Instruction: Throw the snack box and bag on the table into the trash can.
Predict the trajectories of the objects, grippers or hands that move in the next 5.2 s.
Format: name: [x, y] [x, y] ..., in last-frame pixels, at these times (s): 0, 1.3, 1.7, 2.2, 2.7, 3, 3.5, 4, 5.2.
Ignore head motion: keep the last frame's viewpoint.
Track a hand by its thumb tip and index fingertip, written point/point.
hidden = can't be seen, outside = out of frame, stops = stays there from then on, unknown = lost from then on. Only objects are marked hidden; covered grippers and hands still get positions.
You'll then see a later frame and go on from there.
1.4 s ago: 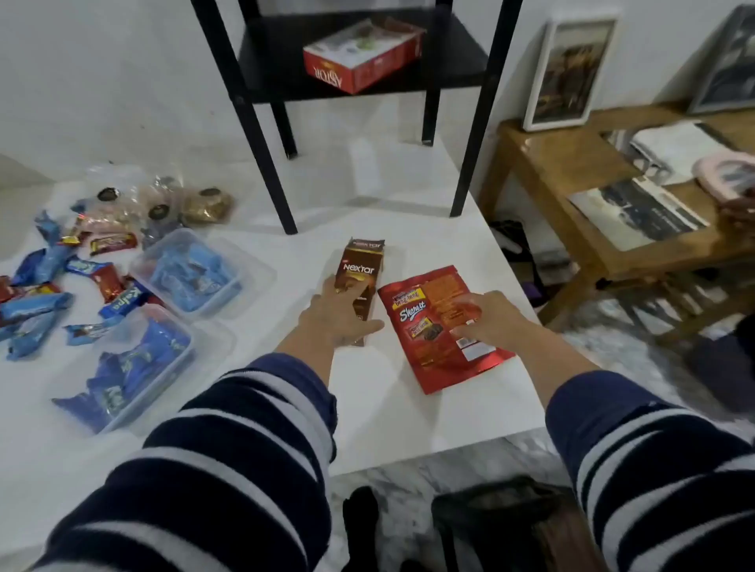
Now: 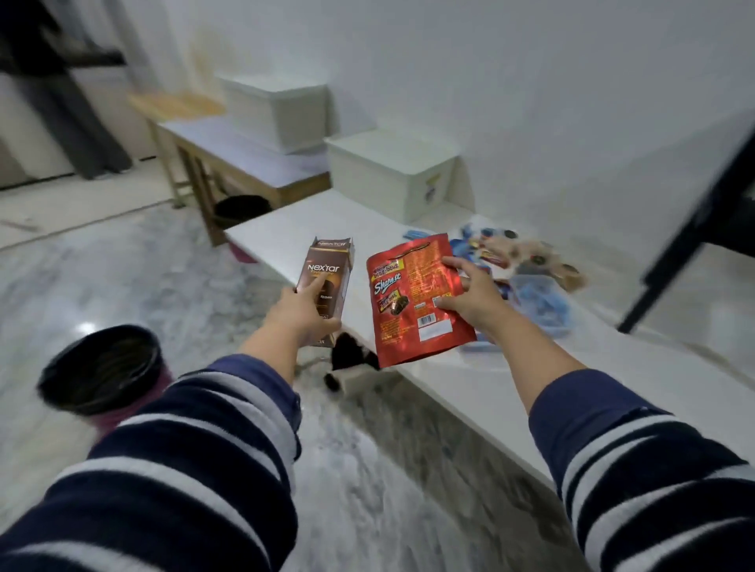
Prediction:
brown Nextar snack box: [323, 289] [31, 336] [65, 354] [120, 366] stops
red snack pouch: [418, 300] [125, 329] [130, 355] [150, 375] stops
left hand: [338, 320]/[324, 267] [33, 319]/outside [77, 342]/[43, 348] [99, 366]/[97, 367] [68, 311]/[75, 312] [91, 282]/[103, 279] [235, 269]/[251, 265] [465, 294]/[484, 286] outside
right hand: [432, 306]/[439, 263] [79, 284]/[75, 271] [93, 324]/[86, 312] [121, 352]/[120, 353] [107, 292]/[108, 292] [132, 274]/[143, 270] [271, 285]/[287, 278] [530, 338]/[539, 326] outside

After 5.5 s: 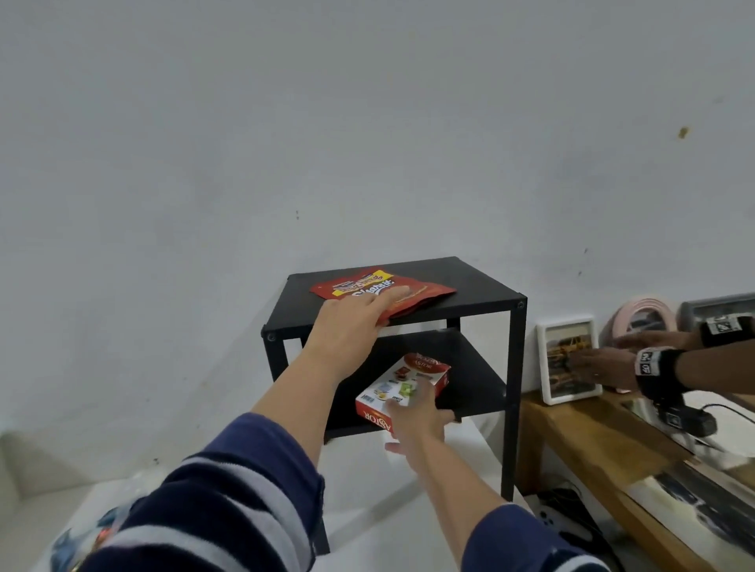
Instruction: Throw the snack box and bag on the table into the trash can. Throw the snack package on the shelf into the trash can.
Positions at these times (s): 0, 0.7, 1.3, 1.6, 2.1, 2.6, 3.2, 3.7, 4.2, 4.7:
red snack pouch with torn strip: [382, 290] [130, 404] hidden hidden hidden hidden hidden hidden hidden hidden
red and white Astor box: [402, 390] [322, 452] hidden hidden hidden hidden hidden hidden hidden hidden
left hand: [385, 314]/[403, 275] [38, 372]/[42, 333] unknown
right hand: [385, 404]/[415, 379] [307, 483]/[339, 433] unknown

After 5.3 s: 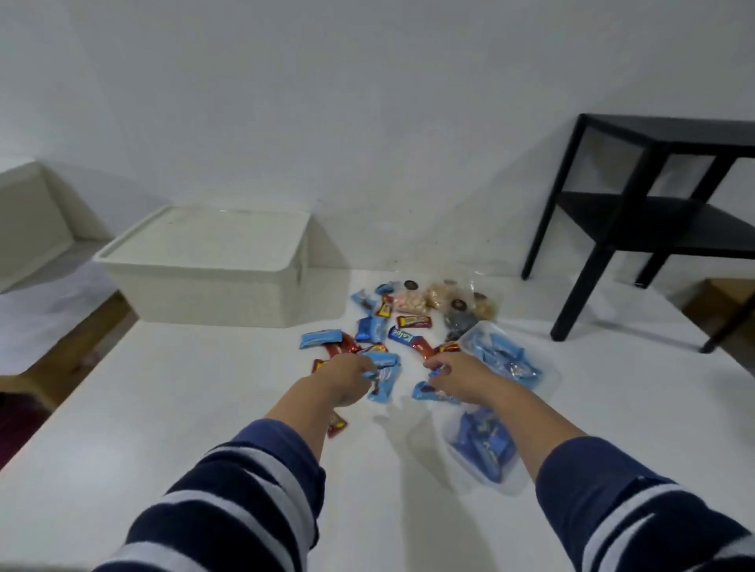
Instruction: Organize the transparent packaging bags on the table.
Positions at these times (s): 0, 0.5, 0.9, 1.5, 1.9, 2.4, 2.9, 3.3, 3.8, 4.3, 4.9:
clear bag of dark cookies: [459, 316] [459, 316] [459, 316] [435, 310] [418, 312] stops
left hand: [367, 376]/[373, 366] [419, 303]/[420, 297] [430, 285]/[417, 278] [416, 274]/[418, 275] [404, 277]/[407, 277] [404, 286]/[407, 288] [405, 286]/[409, 286] [410, 289]/[411, 286] [404, 301]/[409, 300] stops
right hand: [428, 377]/[422, 364] [458, 308]/[452, 300] [465, 281]/[470, 270] [456, 278]/[456, 277] [446, 282]/[443, 284] [437, 292]/[436, 295] [420, 289]/[420, 290] [416, 286]/[418, 286] [414, 285]/[416, 287] [408, 283]/[407, 283] [407, 280]/[405, 282]

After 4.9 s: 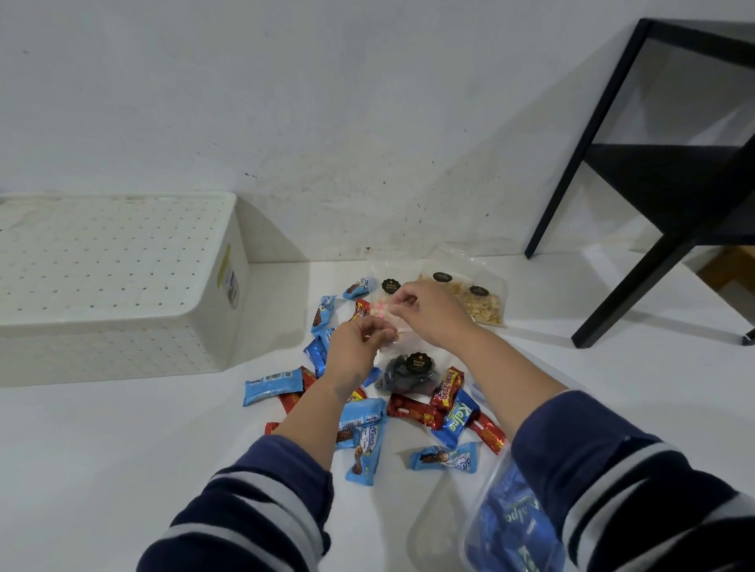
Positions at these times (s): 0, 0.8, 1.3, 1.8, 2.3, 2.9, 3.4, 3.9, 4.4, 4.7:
clear bag of dark cookies: [412, 366] [415, 359] [412, 364] [413, 363] [415, 350] [315, 253] stops
clear bag of pastel candies: [387, 298] [387, 298] [387, 298] [387, 298] [387, 298] [387, 298] [387, 298] [396, 309] [407, 330] [407, 348]
left hand: [390, 331]/[395, 330] [395, 317]/[395, 311] [411, 303]/[415, 319] [414, 319]/[405, 317] [410, 367]/[400, 319] [306, 265]/[292, 228] [319, 278]/[301, 246] [383, 303]/[375, 274] [396, 301]/[385, 268] [390, 315]/[391, 302]
right hand: [391, 305]/[389, 306] [439, 322]/[435, 307] [422, 315]/[420, 313] [430, 310]/[427, 312] [436, 352]/[460, 321] [332, 250]/[329, 229] [360, 256]/[343, 242] [411, 269]/[397, 268] [412, 297]/[405, 291] [421, 318]/[424, 312]

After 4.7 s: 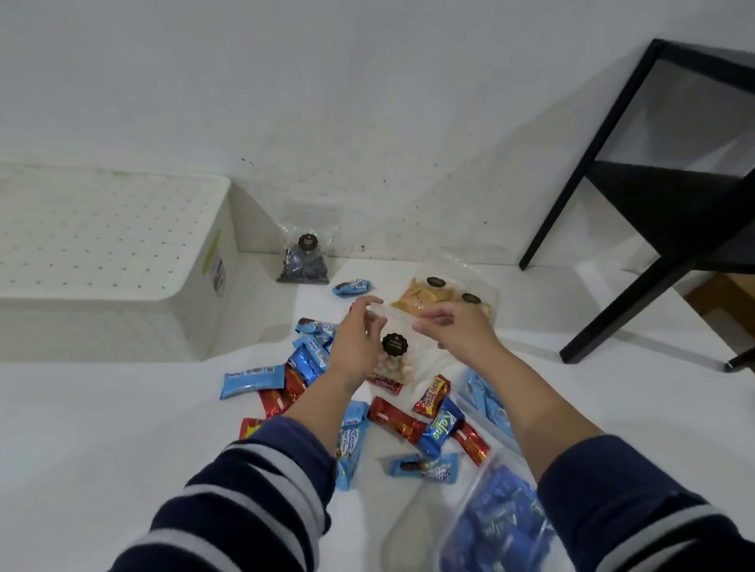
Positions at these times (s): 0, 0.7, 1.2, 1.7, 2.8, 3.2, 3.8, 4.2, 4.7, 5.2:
clear bag of pastel candies: [395, 351] [404, 357] [409, 359] [410, 360] [411, 364] [411, 363] [411, 362] [412, 361] [416, 362] [419, 356]
left hand: [380, 315]/[383, 303] [398, 303]/[403, 307] [405, 322]/[407, 320] [409, 325]/[412, 324] [404, 344]/[409, 321] [405, 342]/[409, 319] [403, 344]/[403, 315] [397, 358]/[405, 311] [393, 358]/[409, 311] [398, 350]/[415, 303]
right hand: [412, 322]/[416, 315] [445, 323]/[439, 327] [442, 325]/[441, 326] [431, 318]/[431, 320] [408, 309]/[409, 311] [407, 307]/[406, 311] [430, 315]/[424, 315] [440, 322]/[437, 316] [458, 330]/[446, 322] [444, 318]/[441, 318]

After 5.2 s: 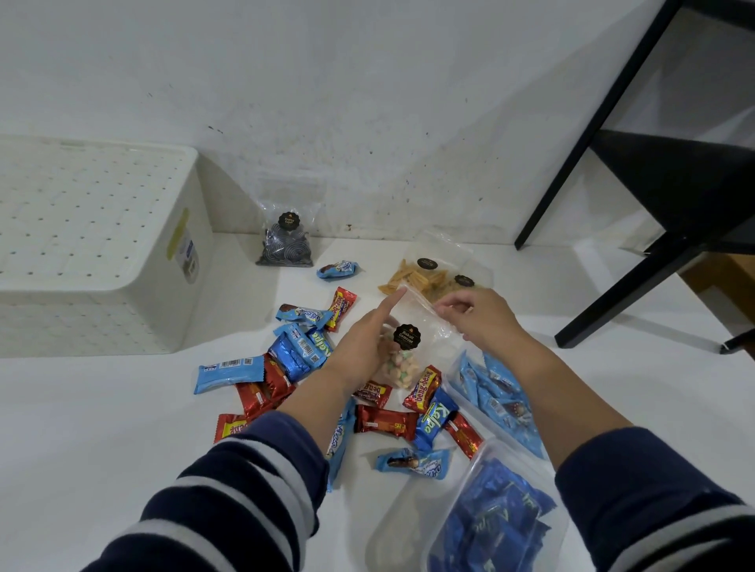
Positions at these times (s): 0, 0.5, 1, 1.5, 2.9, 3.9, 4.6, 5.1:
clear bag of pastel candies: [407, 347] [411, 350] [409, 348] [410, 336] [337, 223] stops
clear bag of orange crackers: [420, 274] [420, 274] [420, 274] [420, 274] [420, 274] [400, 322] [392, 350] [395, 351]
left hand: [386, 338]/[403, 289] [418, 302]/[418, 317] [412, 305]/[415, 312] [390, 358]/[402, 315] [342, 253]/[331, 218] [397, 344]/[376, 286] [372, 316]/[373, 298] [381, 319]/[388, 294]
right hand: [435, 305]/[431, 305] [428, 307]/[423, 312] [428, 307]/[423, 314] [418, 322]/[436, 287] [377, 235]/[363, 216] [451, 269]/[435, 270] [441, 300]/[429, 294] [455, 303]/[449, 307]

